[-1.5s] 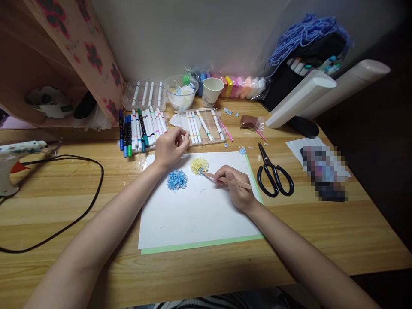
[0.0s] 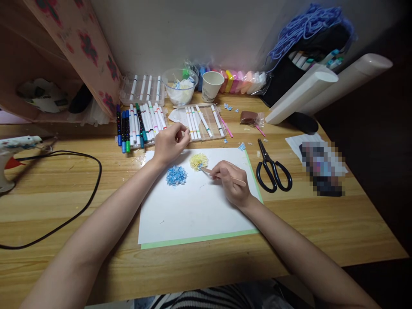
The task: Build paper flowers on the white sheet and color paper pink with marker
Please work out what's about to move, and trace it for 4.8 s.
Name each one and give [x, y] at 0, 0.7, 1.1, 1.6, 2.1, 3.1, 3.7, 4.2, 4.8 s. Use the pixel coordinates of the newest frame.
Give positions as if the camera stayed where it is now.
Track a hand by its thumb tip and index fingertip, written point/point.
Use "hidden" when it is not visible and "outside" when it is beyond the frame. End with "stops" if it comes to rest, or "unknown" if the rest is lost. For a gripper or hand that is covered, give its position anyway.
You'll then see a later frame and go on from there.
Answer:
wooden craft stick: [223, 176] [255, 160] [252, 159] [216, 161] [242, 168] [225, 172] [220, 166] [237, 175] [231, 173]
small blue paper scrap: hidden [240, 165] [237, 167] [230, 170] [221, 173] [208, 170] [206, 171] stops
left hand: [187, 133]/[186, 137] [204, 138]/[202, 143] [216, 149]/[213, 153] [200, 146]/[195, 151] [193, 139]/[192, 144] [198, 165]/[198, 167] stops
right hand: [221, 168]/[211, 180] [242, 166]/[247, 167] [241, 166]/[245, 166] [214, 170]/[214, 175] [235, 163]/[224, 169] [218, 172]/[211, 173] [212, 168]/[211, 172] [235, 164]/[225, 178] [226, 166]/[218, 174]

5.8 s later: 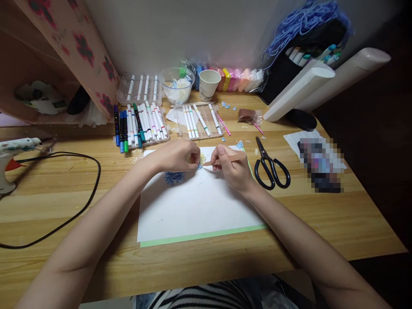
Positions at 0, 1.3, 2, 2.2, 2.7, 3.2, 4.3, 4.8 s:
wooden craft stick: [224, 160] [257, 143] [252, 147] [252, 146] [269, 142] [255, 158] [252, 161] [263, 156]
blue striped paper piece: [240, 144] [240, 144] [241, 143] [241, 143] [243, 139] [228, 155] [228, 153] [233, 152]
left hand: [193, 164]/[196, 165] [206, 149]/[201, 157] [212, 154]/[206, 162] [212, 154]/[206, 162] [221, 153]/[218, 160] [227, 157]/[225, 161] [226, 154]/[225, 159] [222, 156]/[224, 160]
right hand: [217, 148]/[212, 166] [245, 145]/[249, 146] [243, 149]/[245, 150] [245, 148]/[246, 149] [248, 141]/[258, 145] [232, 157]/[246, 163] [232, 160]/[239, 168] [239, 153]/[250, 159]

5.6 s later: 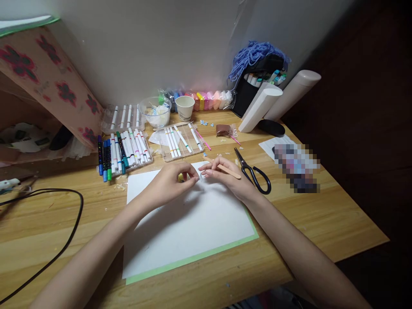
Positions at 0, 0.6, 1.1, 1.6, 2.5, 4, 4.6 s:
wooden craft stick: [224, 168] [205, 185] [210, 183] [211, 174] [210, 187] [199, 177] [239, 166]
left hand: [197, 178]/[197, 182] [181, 187]/[185, 184] [184, 183]/[185, 185] [180, 184]/[185, 185] [179, 182]/[181, 184] [160, 169]/[168, 172] [161, 168]/[167, 170]
right hand: [208, 172]/[215, 171] [196, 192]/[199, 191] [195, 191]/[202, 189] [199, 178]/[201, 179] [202, 179]/[202, 193] [188, 164]/[193, 185] [237, 153]/[231, 171]

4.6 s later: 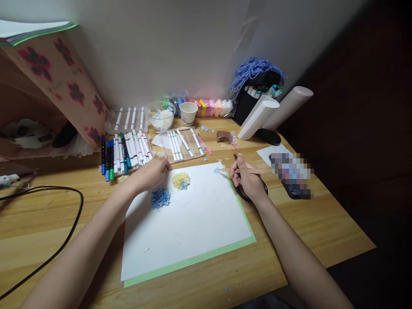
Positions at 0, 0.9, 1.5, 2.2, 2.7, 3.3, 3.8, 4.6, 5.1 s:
wooden craft stick: [239, 171] [210, 190] [212, 198] [212, 202] [214, 197] [215, 195] [212, 194] [210, 194] [207, 186]
blue striped paper piece: [217, 171] [186, 187] [187, 188] [190, 188] [190, 190] hidden hidden [184, 187] [184, 187]
left hand: [164, 169]/[169, 172] [164, 169]/[170, 172] [165, 169]/[170, 173] [165, 169]/[170, 172] [190, 184]/[191, 184] [188, 186]/[187, 189] [185, 184]/[185, 186] [176, 168]/[168, 183] [177, 169]/[168, 183]
right hand: [238, 158]/[232, 175] [204, 182]/[203, 198] [202, 193]/[207, 207] [202, 200]/[205, 210] [207, 191]/[208, 206] [207, 188]/[208, 203] [204, 188]/[204, 202] [203, 188]/[202, 202] [197, 177]/[200, 194]

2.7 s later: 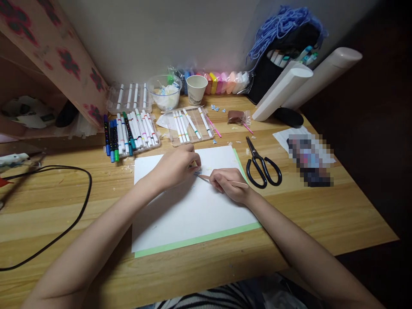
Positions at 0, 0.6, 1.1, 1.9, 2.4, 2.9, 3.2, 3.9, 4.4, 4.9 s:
wooden craft stick: [223, 181] [223, 179] [220, 178] [218, 178] [216, 170] [215, 163] [214, 166] [209, 166] stops
left hand: [196, 167]/[198, 167] [195, 169]/[193, 172] [192, 167]/[191, 169] [181, 150]/[173, 166] stops
right hand: [215, 174]/[215, 189] [215, 171]/[215, 187] [211, 171]/[211, 186] [210, 171]/[209, 186] [205, 159]/[207, 177] [208, 149]/[207, 172] [207, 154]/[206, 175] [200, 155]/[202, 175] stops

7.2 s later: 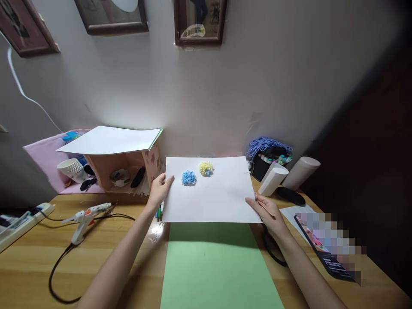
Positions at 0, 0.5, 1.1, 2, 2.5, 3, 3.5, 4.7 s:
wooden craft stick: [265, 209] [256, 182] [255, 181] [277, 186] [288, 209] [272, 225] [264, 233] hidden
white sheet with paper flowers: [210, 189] [207, 180] [207, 182] [225, 182] [226, 197] [211, 228] [204, 263] [211, 256]
left hand: [176, 176]/[174, 178] [176, 169]/[176, 169] [174, 171]/[174, 171] [183, 201]/[180, 192] [199, 271]/[203, 239] unknown
right hand: [246, 199]/[245, 202] [244, 177]/[242, 176] [244, 176]/[242, 173] [265, 175]/[263, 177] [272, 195]/[267, 193] [257, 211]/[251, 212] [257, 234]/[252, 232] [219, 206]/[218, 207]

